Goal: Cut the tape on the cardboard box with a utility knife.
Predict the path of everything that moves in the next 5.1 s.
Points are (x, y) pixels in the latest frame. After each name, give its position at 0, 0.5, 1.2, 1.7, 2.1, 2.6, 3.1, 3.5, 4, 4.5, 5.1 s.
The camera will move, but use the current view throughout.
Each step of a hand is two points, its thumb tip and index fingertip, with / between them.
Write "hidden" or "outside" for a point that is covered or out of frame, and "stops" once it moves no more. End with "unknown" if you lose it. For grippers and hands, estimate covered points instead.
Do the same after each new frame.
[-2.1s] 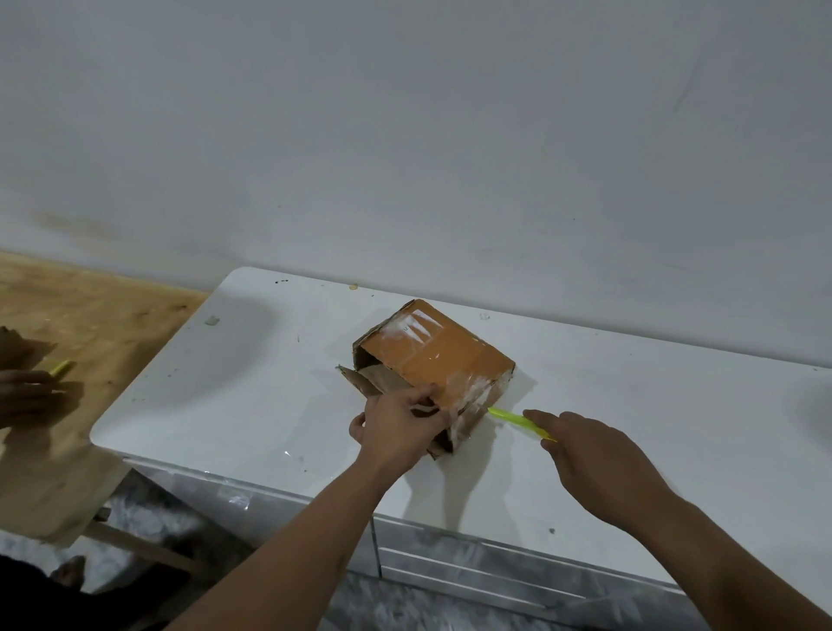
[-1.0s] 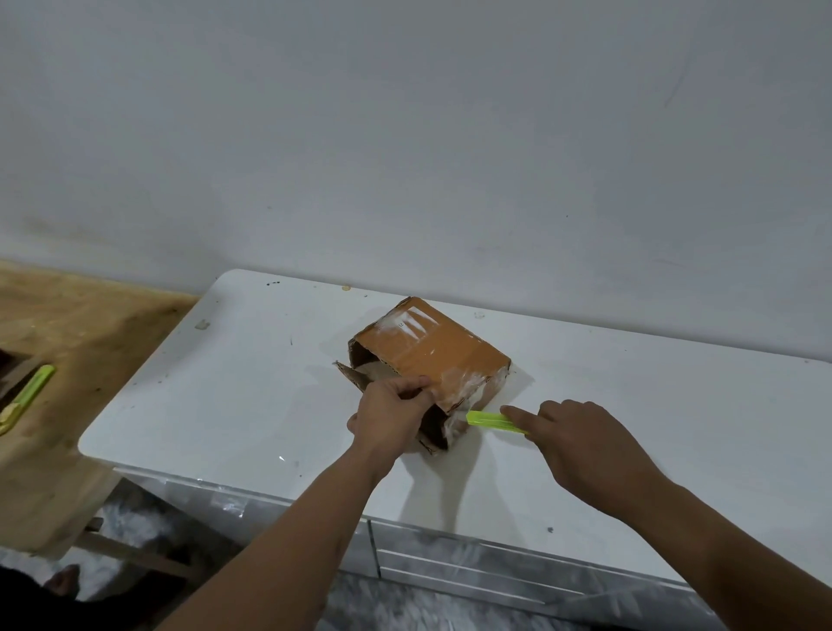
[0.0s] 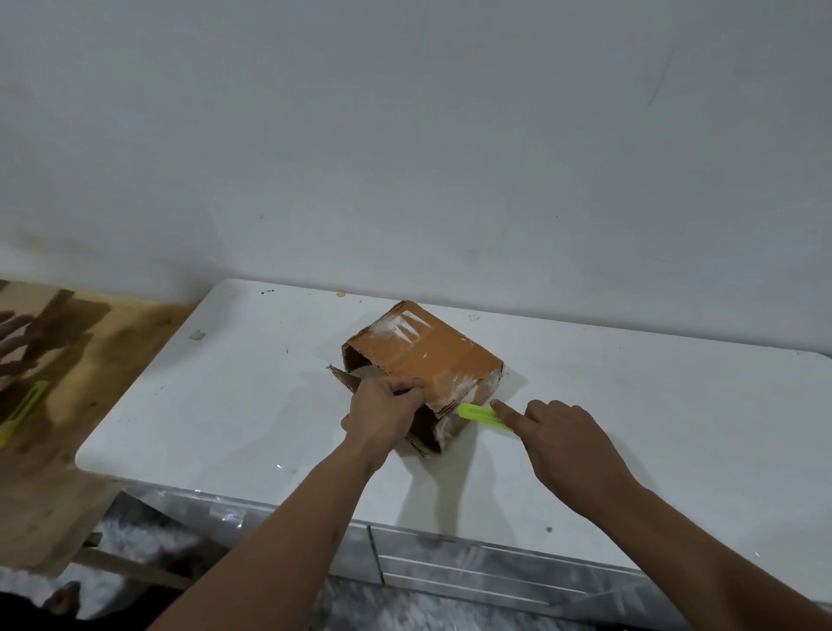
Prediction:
brown cardboard box: (421, 370) (419, 371) (443, 375) (467, 398) (504, 412) (507, 407) (512, 408) (511, 403) (513, 400) (510, 401) (506, 401)
yellow-green utility knife: (491, 418) (554, 387) (503, 384) (537, 403) (567, 385) (581, 361) (539, 409) (500, 441) (489, 431) (500, 435) (521, 437)
left hand: (433, 386)/(436, 381) (420, 384)/(427, 394) (459, 428)/(488, 406) (443, 427)/(459, 380) (459, 466)/(449, 359) (465, 445)/(442, 380) (441, 394)/(449, 389) (446, 395)/(446, 389) (449, 396)/(448, 389) (447, 397)/(445, 390) (443, 394)/(441, 389)
right hand: (542, 442)/(503, 407) (593, 424)/(570, 387) (501, 407)/(487, 390) (534, 427)/(522, 423) (562, 403)/(552, 403) (590, 383)/(574, 364) (545, 421)/(529, 408) (514, 452)/(499, 441) (494, 434)/(486, 427) (509, 439)/(499, 432) (528, 436)/(528, 439)

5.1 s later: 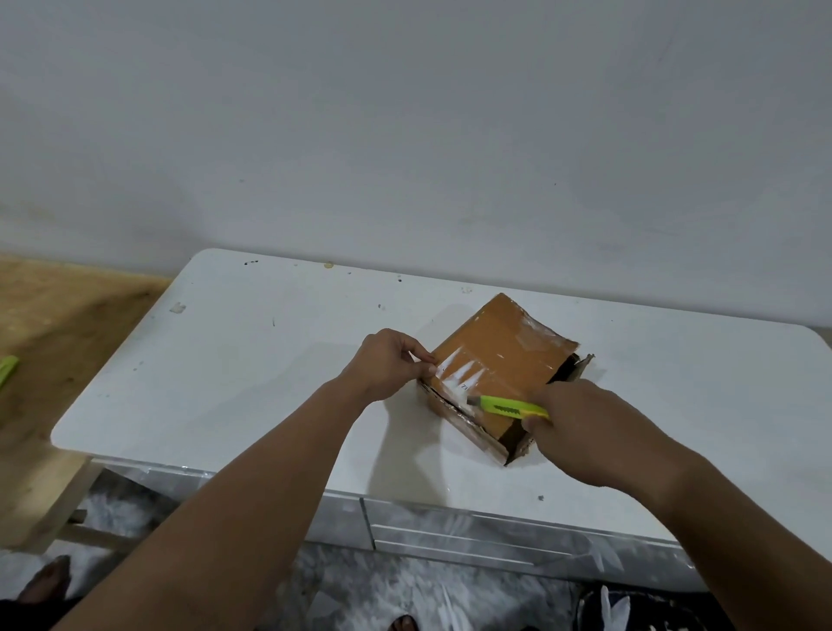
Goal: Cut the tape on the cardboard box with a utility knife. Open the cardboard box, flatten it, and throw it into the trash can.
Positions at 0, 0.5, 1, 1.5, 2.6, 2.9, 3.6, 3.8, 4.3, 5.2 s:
brown cardboard box: (501, 375) (502, 375) (505, 372) (504, 373) (513, 377) (503, 392) (494, 386) (494, 378) (489, 379) (486, 376)
yellow-green utility knife: (519, 410) (567, 379) (609, 377) (625, 400) (636, 408) stops
left hand: (436, 367)/(435, 363) (432, 362)/(438, 358) (432, 361)/(440, 353) (448, 364)/(433, 339) (459, 388)/(437, 361) (442, 376)/(419, 336) (438, 367)/(449, 311) (459, 380)/(473, 341) (468, 373)/(467, 336) (485, 371)/(472, 331)
right hand: (524, 409)/(524, 412) (577, 388)/(566, 407) (612, 400)/(593, 394) (640, 410)/(632, 409) (591, 378)/(582, 365) (583, 415)/(579, 408) (589, 424)/(578, 382) (579, 409)/(534, 383) (539, 448)/(541, 433) (513, 435)/(510, 401)

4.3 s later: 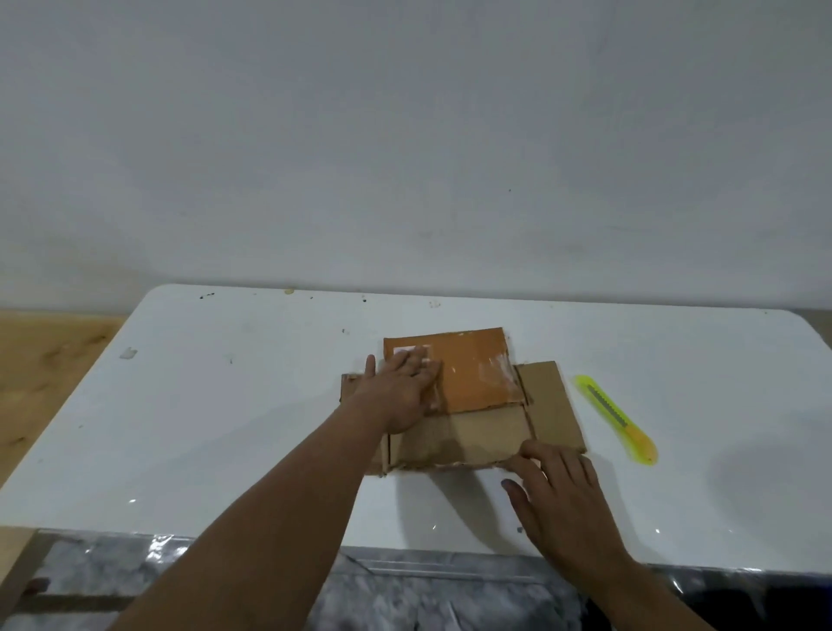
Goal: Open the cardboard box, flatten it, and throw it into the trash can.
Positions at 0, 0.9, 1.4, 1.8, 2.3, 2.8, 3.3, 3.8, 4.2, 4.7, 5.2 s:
brown cardboard box: (458, 403) (456, 400) (454, 399) (448, 399) (445, 400) (449, 398) (473, 401) (732, 438) outside outside outside
left hand: (437, 397)/(435, 356) (454, 394)/(440, 351) (480, 402)/(458, 353) (475, 400)/(459, 353) (393, 371)/(386, 348) (396, 398)/(398, 382) (432, 395)/(431, 359) (675, 417)/(673, 359) outside outside outside
right hand: (512, 479)/(513, 461) (486, 463)/(483, 424) (564, 405)/(568, 374) (498, 414)/(493, 379) (499, 404)/(494, 386) (494, 405)/(498, 384) (521, 426)/(524, 381) (794, 497)/outside outside outside outside

